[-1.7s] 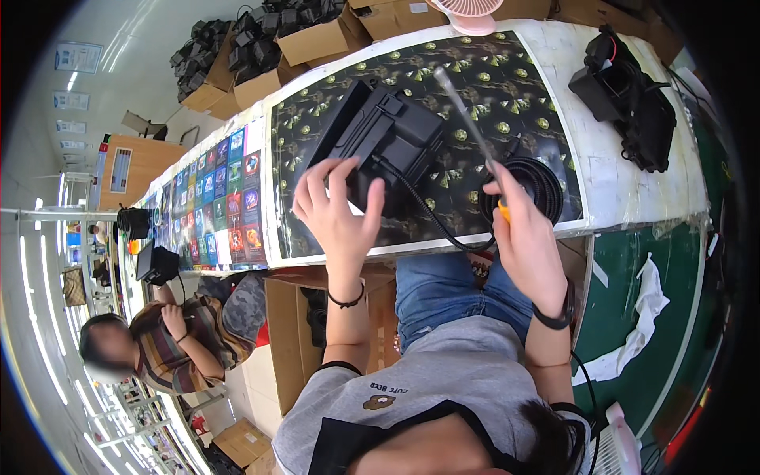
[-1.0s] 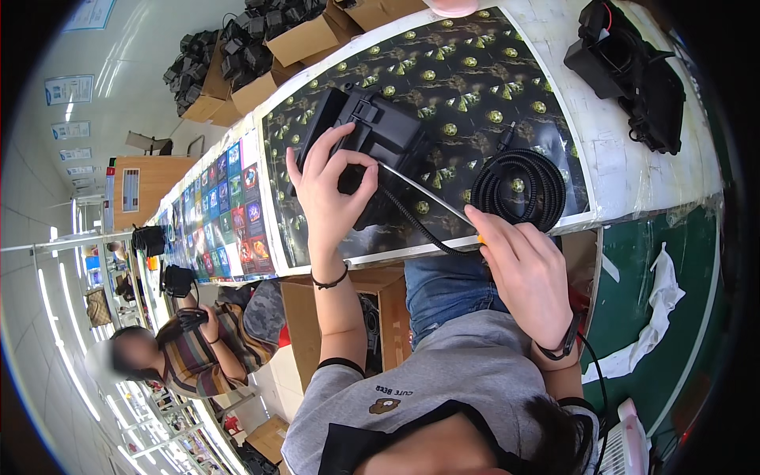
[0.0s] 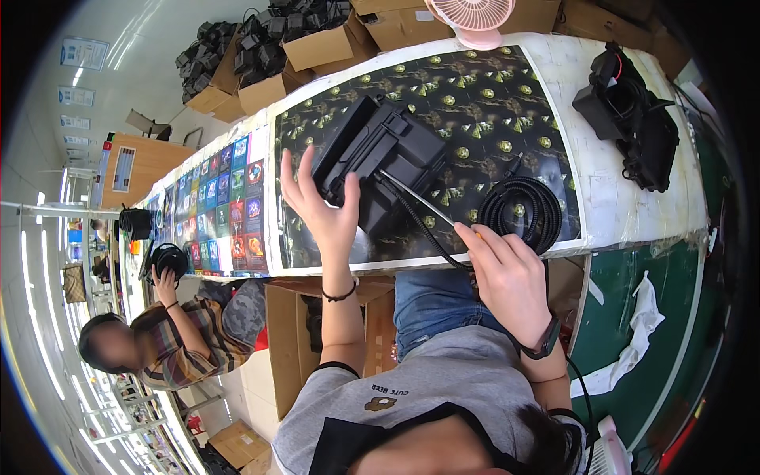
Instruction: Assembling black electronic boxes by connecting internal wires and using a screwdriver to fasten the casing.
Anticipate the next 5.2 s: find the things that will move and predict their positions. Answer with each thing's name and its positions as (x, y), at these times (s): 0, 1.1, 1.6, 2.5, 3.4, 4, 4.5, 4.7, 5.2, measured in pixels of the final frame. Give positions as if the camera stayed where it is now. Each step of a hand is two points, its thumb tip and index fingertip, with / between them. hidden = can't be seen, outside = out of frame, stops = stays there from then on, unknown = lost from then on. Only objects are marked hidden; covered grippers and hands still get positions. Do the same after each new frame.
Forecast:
orange-handled screwdriver: (446, 221) (453, 240) (438, 251) (418, 260) (482, 127) (526, 122) (534, 118) (568, 181) (496, 203)
black electronic box: (380, 160) (347, 173) (346, 171) (341, 180) (357, 243) (388, 239) (368, 226) (277, 211) (201, 209)
coiled black cable: (520, 215) (520, 215) (520, 215) (520, 215) (520, 215) (520, 215) (520, 215) (520, 215) (314, 201)
left hand: (349, 173)/(314, 148) (369, 201)/(343, 177) (362, 201)/(337, 179) (353, 223)/(328, 205) (366, 267)/(337, 251) (390, 274)/(355, 246) (397, 273)/(390, 290) (328, 236)/(301, 236) (196, 216)/(185, 217)
right hand: (482, 260)/(464, 224) (478, 253)/(456, 230) (461, 280)/(447, 248) (440, 288)/(428, 257) (446, 164)/(467, 151) (470, 152)/(505, 149) (493, 144)/(520, 148) (529, 207)/(550, 193) (479, 231)/(492, 218)

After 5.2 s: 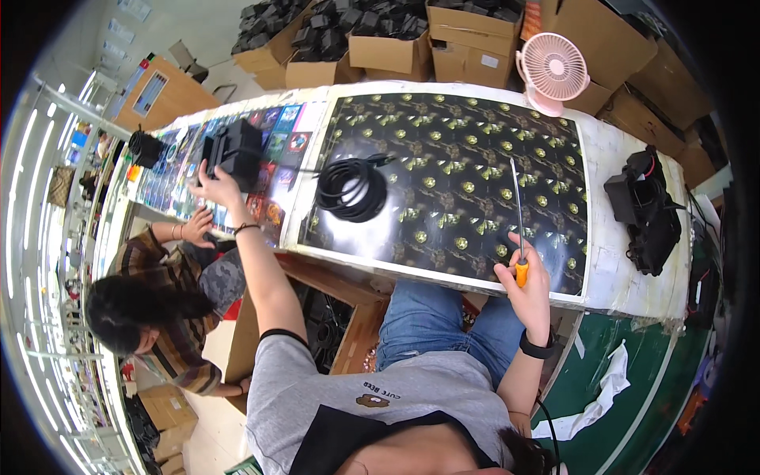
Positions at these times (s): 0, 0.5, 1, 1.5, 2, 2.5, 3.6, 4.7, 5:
orange-handled screwdriver: (521, 246) (655, 224) (617, 182) (579, 260) (571, 270) (568, 271) (566, 273) (598, 212) (610, 244)
black electronic box: (645, 211) (645, 211) (644, 212) (524, 218) (507, 218) (503, 217) (502, 217) (498, 224) (492, 221)
coiled black cable: (351, 190) (352, 185) (325, 187) (325, 187) (325, 187) (325, 187) (325, 187) hidden hidden
coiled black cable: hidden hidden hidden (516, 224) (501, 222) (353, 144) stops
left hand: (220, 161)/(208, 158) (360, 198)/(359, 178) (362, 207)/(363, 196) (484, 220)/(505, 197) (479, 217)/(486, 186) (420, 252)/(422, 222) (474, 283)/(479, 252) (495, 301)/(507, 294) (498, 296)/(517, 286)
right hand: (499, 265)/(514, 258) (633, 216)/(649, 212) (605, 190)/(613, 198) (539, 268)/(558, 274) (541, 276)/(560, 277) (542, 278)/(558, 282) (537, 282)/(553, 285) (564, 210)/(584, 223) (557, 235)/(587, 249)

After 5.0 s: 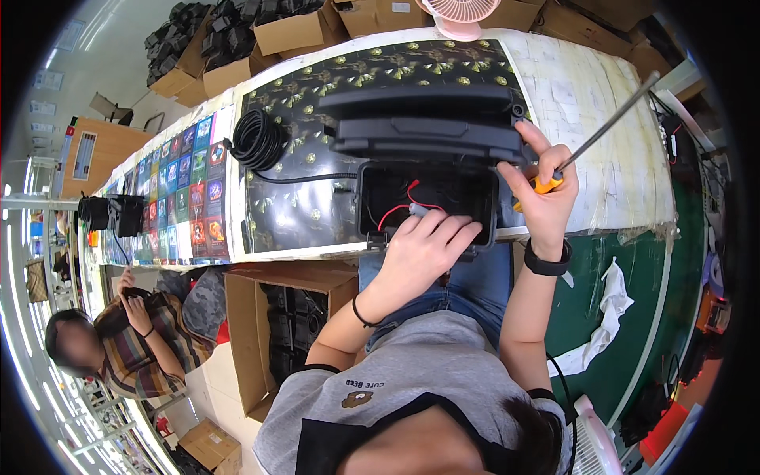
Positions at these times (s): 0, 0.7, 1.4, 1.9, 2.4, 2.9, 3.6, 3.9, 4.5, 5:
orange-handled screwdriver: (568, 162) (560, 167) (558, 164) (559, 166) (556, 165) (544, 201) (536, 216) (532, 219) (525, 180) (525, 167)
black electronic box: (427, 169) (428, 175) (427, 175) (428, 173) (428, 171) (425, 159) (424, 157) (424, 155) stops
left hand: (455, 248)/(473, 231) (401, 251)/(376, 220) (403, 235)/(378, 221) (403, 230)/(378, 227) (387, 227)/(377, 237) (390, 202)/(362, 206) (390, 192)/(362, 201) (395, 189)/(366, 196) (389, 179)/(369, 182) (370, 170)/(357, 165)
right hand: (501, 165)/(542, 174) (499, 167)/(539, 175) (501, 169)/(537, 172) (501, 180)/(538, 178) (504, 172)/(535, 179) (489, 194)/(514, 209) (472, 214)/(504, 224) (472, 210)/(502, 227) (476, 188)/(503, 199) (471, 187)/(504, 183)

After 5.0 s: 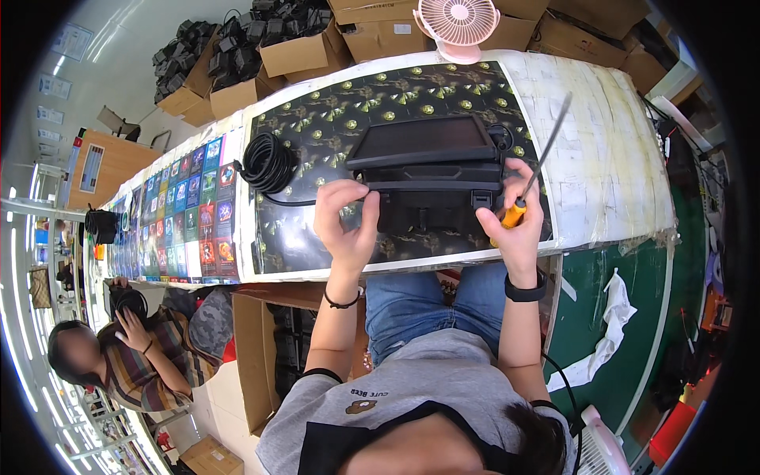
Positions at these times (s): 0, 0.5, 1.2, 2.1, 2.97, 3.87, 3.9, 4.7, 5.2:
orange-handled screwdriver: (526, 188) (518, 170) (497, 119) (464, 186) (432, 181) (435, 212) (435, 213) (425, 238) (464, 137)
black electronic box: (427, 176) (427, 168) (423, 140) (379, 112) (372, 111) (377, 117) (377, 117) (377, 132) (391, 207)
left hand: (379, 195)/(367, 190) (385, 193)/(345, 140) (376, 135)/(346, 105) (378, 104)/(349, 86) (357, 128)/(297, 105) (367, 141)/(294, 115) (368, 142)/(294, 116) (360, 166)/(278, 131) (347, 231)/(286, 176)
right hand: (475, 209)/(507, 203) (476, 193)/(509, 185) (471, 126)/(486, 128) (481, 220)/(482, 183) (448, 210)/(444, 184) (451, 237)/(441, 212) (448, 238)/(441, 213) (437, 270)/(433, 240) (444, 177)/(457, 143)

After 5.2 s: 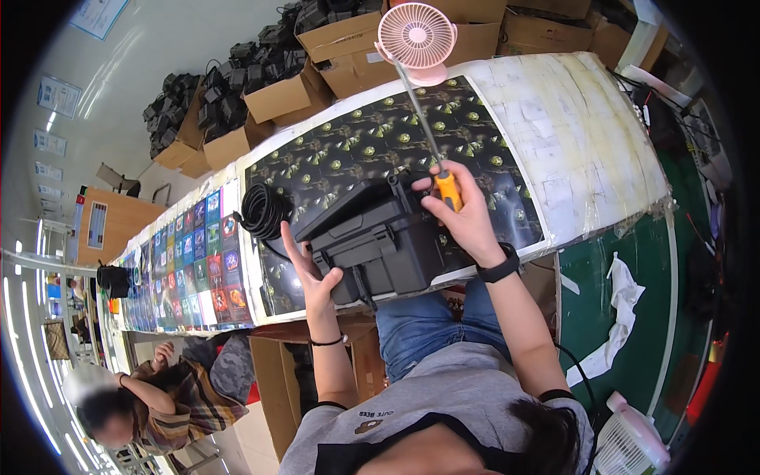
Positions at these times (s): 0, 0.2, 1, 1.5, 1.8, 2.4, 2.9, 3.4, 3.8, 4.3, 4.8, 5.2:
orange-handled screwdriver: (438, 160) (416, 163) (426, 105) (567, 103) (657, 113) (664, 132) (663, 154) (580, 206) (560, 187) (696, 209) (693, 191) (669, 143)
black electronic box: (374, 241) (364, 248) (356, 239) (342, 202) (263, 218) (220, 236) stops
black electronic box: hidden hidden (669, 126) (669, 126) (669, 126) (663, 141) (663, 167) (614, 172) (512, 210) (404, 216) (347, 212) (349, 210)
black electronic box: hidden hidden (714, 244) (714, 244) (714, 244) (714, 244) (714, 244) (714, 244) (714, 244) (714, 244) (704, 223) (660, 159)
left hand: (343, 267)/(282, 222) (318, 266)/(297, 212) (370, 282)/(379, 330) (337, 234)/(262, 226) (243, 234)/(199, 242) (212, 252)/(181, 269) (219, 264)/(198, 272) (397, 236)/(395, 219) (454, 269)/(450, 228) (386, 280)/(364, 260) (356, 276)/(333, 257) (360, 273)/(336, 254)
right hand: (426, 201)/(433, 167) (407, 215)/(413, 170) (410, 142)/(409, 121) (558, 96)/(561, 95) (649, 114)/(658, 107) (661, 144)/(671, 142) (660, 169)/(670, 166) (585, 226)/(597, 195) (568, 220)/(561, 198) (688, 210)/(691, 210) (686, 205)/(687, 197) (658, 154)/(659, 151)

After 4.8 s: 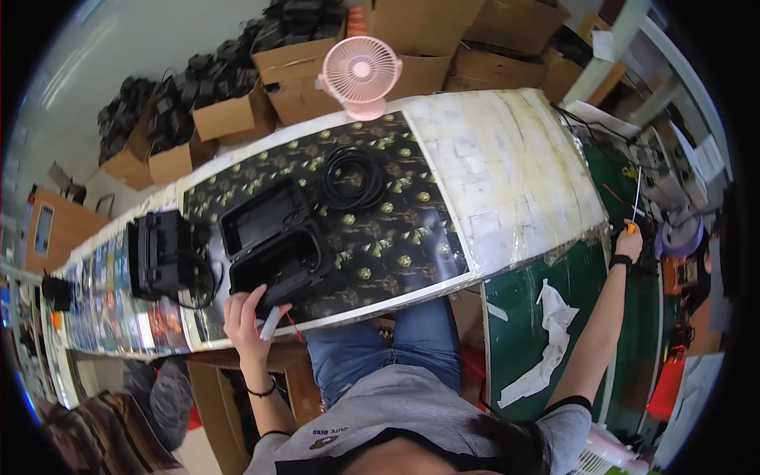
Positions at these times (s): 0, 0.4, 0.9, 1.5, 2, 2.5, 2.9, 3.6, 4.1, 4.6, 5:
orange-handled screwdriver: (634, 214) (608, 172) (471, 193) (342, 165) (333, 185) (355, 178) (383, 187) (386, 191) (386, 191) (387, 190) (389, 182)
black electronic box: (275, 243) (277, 242) (278, 246) (278, 246) (288, 251) (306, 255) (312, 257) (314, 259) (315, 257) (313, 258) (309, 252)
black electronic box: (644, 243) (594, 191) (483, 180) (503, 177) stops
left hand: (284, 306)/(262, 287) (288, 303)/(264, 284) (255, 312)/(242, 302) (289, 270)/(283, 256) (315, 313)/(312, 292) (326, 314)/(327, 298) (318, 333)/(320, 329) (317, 331)/(294, 318) (380, 324)/(396, 300) (377, 316)/(371, 295) (383, 312)/(373, 301)
right hand: (625, 227)/(627, 220) (596, 183)/(596, 181) (494, 199)/(486, 188) (329, 190)/(323, 164) (325, 214)/(322, 171) (342, 209)/(339, 166) (363, 210)/(361, 171) (365, 213)/(366, 173) (366, 213)/(367, 172) (362, 211)/(364, 171) (363, 207)/(363, 179)

